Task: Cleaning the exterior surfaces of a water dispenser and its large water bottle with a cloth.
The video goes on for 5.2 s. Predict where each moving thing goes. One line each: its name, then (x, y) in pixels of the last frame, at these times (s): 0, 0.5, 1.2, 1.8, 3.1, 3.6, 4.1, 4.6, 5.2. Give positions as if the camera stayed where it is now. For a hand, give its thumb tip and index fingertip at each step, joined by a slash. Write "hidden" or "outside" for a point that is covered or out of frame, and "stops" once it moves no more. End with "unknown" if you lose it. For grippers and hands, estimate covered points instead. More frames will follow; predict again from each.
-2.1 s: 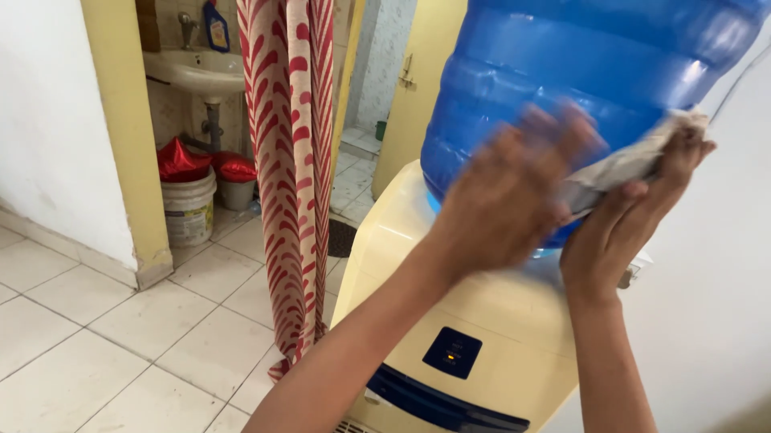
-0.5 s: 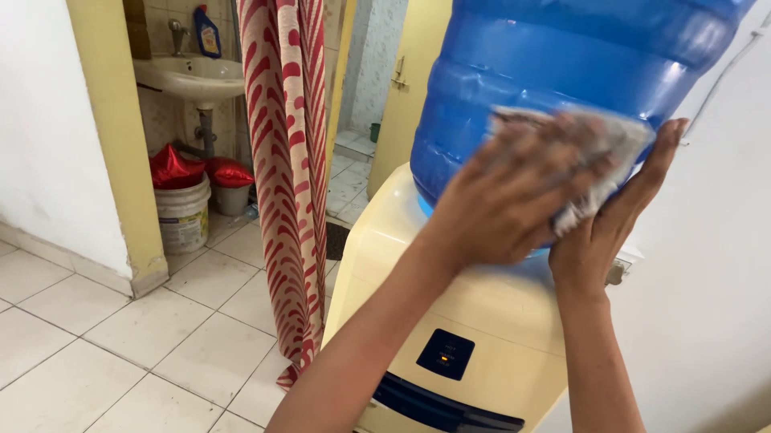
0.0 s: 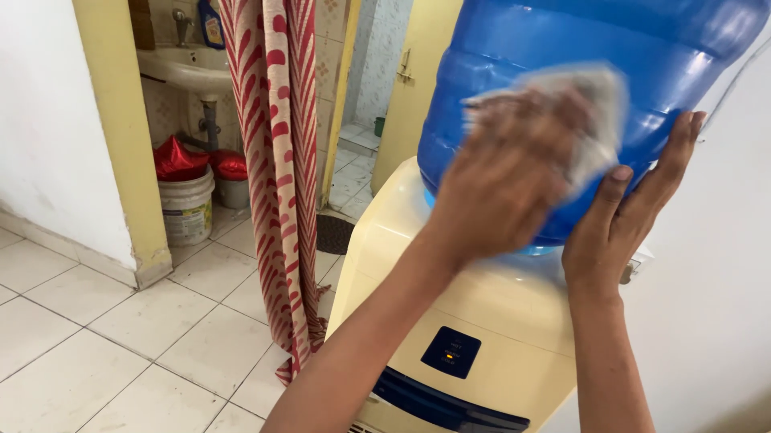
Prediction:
grey-white cleaning cloth: (560, 126) (501, 106) (508, 104) (520, 110) (488, 114) (460, 114) (561, 148) (563, 140) (471, 93)
left hand: (558, 182)/(575, 131) (507, 141)/(500, 82) (513, 142)/(507, 82) (525, 149)/(523, 89) (499, 147)/(482, 87) (458, 129)/(441, 87) (565, 187)/(601, 145) (563, 181)/(601, 134) (470, 105)/(459, 60)
right hand: (623, 172)/(680, 129) (622, 172)/(681, 128) (626, 171)/(684, 125) (632, 170)/(683, 124) (631, 178)/(687, 131) (634, 175)/(686, 129) (659, 272)/(658, 252) (742, 300)/(690, 278) (650, 161)/(689, 103)

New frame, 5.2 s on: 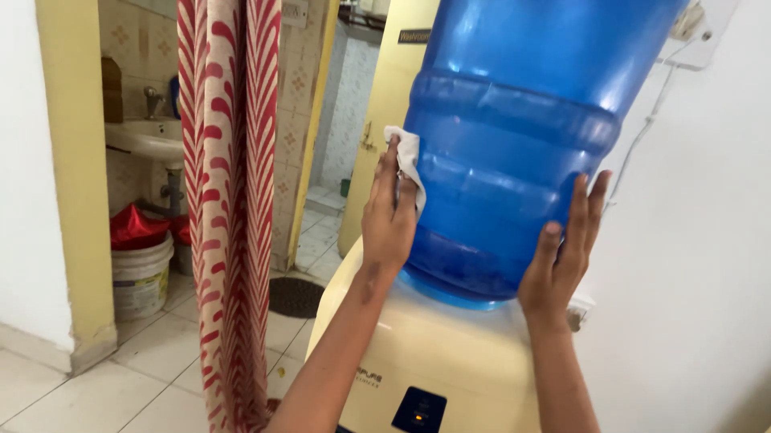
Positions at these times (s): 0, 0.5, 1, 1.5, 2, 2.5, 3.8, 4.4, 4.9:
grey-white cleaning cloth: (407, 166) (418, 167) (483, 201) (463, 199) (411, 182) (495, 218) (483, 217) (499, 205) (483, 213)
left hand: (406, 176)/(395, 139) (429, 193)/(419, 145) (488, 241)/(511, 197) (451, 217)/(433, 160) (412, 201)/(389, 162) (403, 208)/(397, 157) (393, 189)/(386, 164) stops
right hand: (552, 225)/(577, 177) (528, 231)/(577, 189) (530, 231)/(580, 191) (527, 234)/(577, 194) (535, 232)/(583, 191) (506, 238)/(488, 207) (465, 252)/(451, 207) (463, 240)/(485, 192) (445, 245)/(452, 200)

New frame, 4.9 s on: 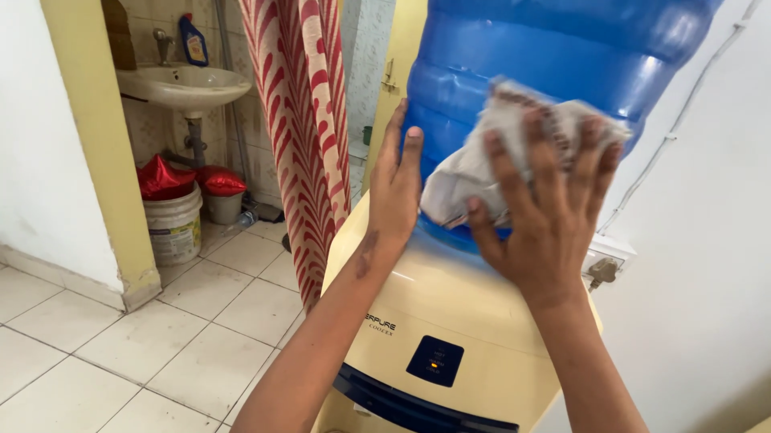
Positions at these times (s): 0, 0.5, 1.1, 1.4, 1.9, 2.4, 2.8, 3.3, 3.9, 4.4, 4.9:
grey-white cleaning cloth: (520, 154) (569, 151) (536, 145) (527, 133) (544, 141) (549, 163) (534, 135) (540, 146) (506, 135) (447, 117) (546, 166)
left hand: (415, 127)/(406, 101) (539, 224)/(580, 188) (522, 217)/(541, 166) (506, 166)/(487, 106) (544, 203)/(525, 128) (549, 220)/(548, 154) (534, 196)/(524, 127) (547, 217)/(559, 166) (513, 175)/(491, 120) (457, 135)/(419, 95) (445, 157)/(429, 104)
right hand: (474, 194)/(483, 140) (503, 204)/(622, 152) (586, 182)/(660, 138) (589, 172)/(654, 128) (596, 179)/(663, 134) (575, 179)/(655, 136) (589, 176)/(649, 132) (586, 170)/(648, 138) (591, 180)/(647, 142) (595, 182)/(649, 140) (571, 180)/(576, 129)

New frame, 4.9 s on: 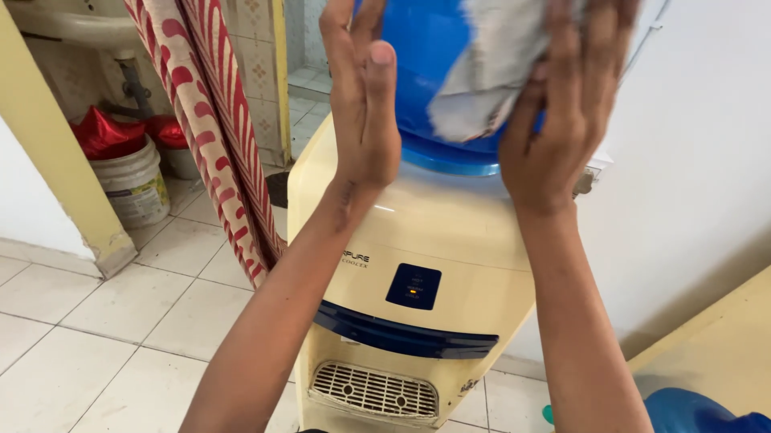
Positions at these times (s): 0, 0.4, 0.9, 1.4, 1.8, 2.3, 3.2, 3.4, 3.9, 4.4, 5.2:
grey-white cleaning cloth: (506, 66) (569, 40) (562, 58) (574, 73) (511, 49) (486, 53) (560, 71) (496, 66) (515, 21) (493, 15) (481, 27)
left hand: (387, 60)/outside (357, 40)/outside (367, 43)/(350, 24) (367, 44)/(352, 27) (367, 48)/(350, 27) (370, 47)/(352, 28) (370, 51)/(352, 29) (371, 52)/(352, 32) (367, 53)/(347, 32) (413, 65)/(379, 3) (538, 98)/(561, 22)
right hand: (533, 81)/(537, 14) (554, 77)/outside (563, 77)/(623, 19) (590, 64)/(633, 19) (467, 105)/(475, 33) (442, 117)/(443, 47) (549, 89)/(611, 37) (453, 121)/(468, 51) (471, 76)/outside (470, 85)/outside (618, 58)/(670, 5)

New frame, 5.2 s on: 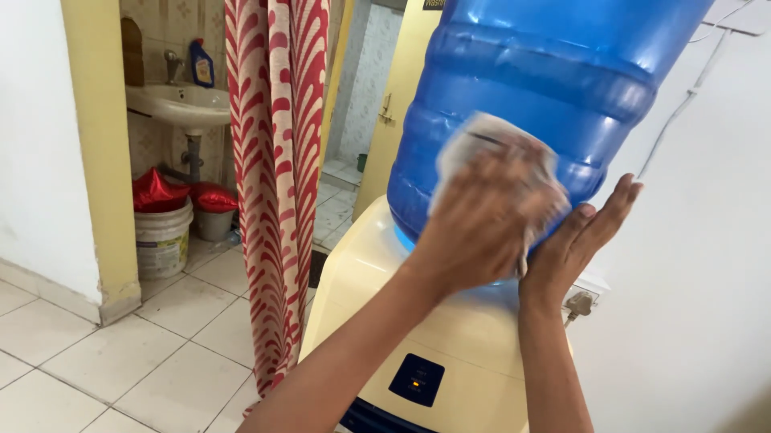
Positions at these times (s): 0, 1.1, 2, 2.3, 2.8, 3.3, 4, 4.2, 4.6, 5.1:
grey-white cleaning cloth: (496, 174) (441, 176) (487, 320) (392, 253) (388, 264) (381, 267) (414, 280) (448, 297) (499, 322) (471, 296)
left hand: (533, 228)/(551, 183) (467, 176)/(428, 120) (480, 333)/(473, 298) (411, 267)/(400, 240) (411, 267)/(390, 240) (389, 254)/(380, 230) (432, 282)/(418, 251) (449, 274)/(437, 251) (413, 225)/(405, 231) (415, 236)/(404, 240)
right hand: (592, 210)/(631, 180) (578, 216)/(615, 179) (531, 311)/(523, 292) (533, 310)/(523, 292) (535, 310)/(524, 294) (535, 310)/(525, 292) (535, 315)/(529, 292) (463, 345)/(481, 298) (511, 319)/(513, 302) (459, 310)/(467, 283)

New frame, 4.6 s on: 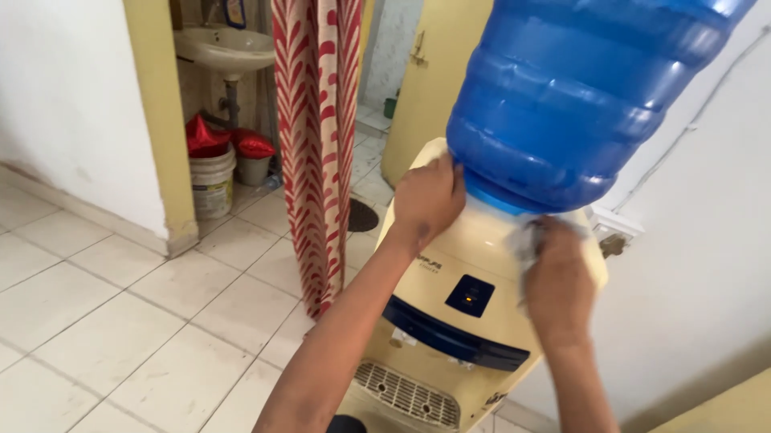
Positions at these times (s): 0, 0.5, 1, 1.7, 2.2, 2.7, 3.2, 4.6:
grey-white cleaning cloth: (538, 247) (515, 223) (538, 228) (533, 223) (534, 236) (541, 235) (511, 241) (456, 186)
left hand: (460, 160)/(450, 167) (462, 170)/(450, 175) (460, 167)/(447, 179) (459, 166)/(447, 182) (459, 167)/(447, 183) (460, 167)/(448, 184) (475, 187)/(475, 161) (471, 177)/(460, 185)
right hand: (550, 244)/(552, 229) (504, 235)/(511, 211) (528, 237)/(535, 214) (518, 222)/(534, 215) (536, 241)/(542, 219) (549, 239)/(557, 221) (533, 230)/(533, 207) (578, 223)/(565, 219)

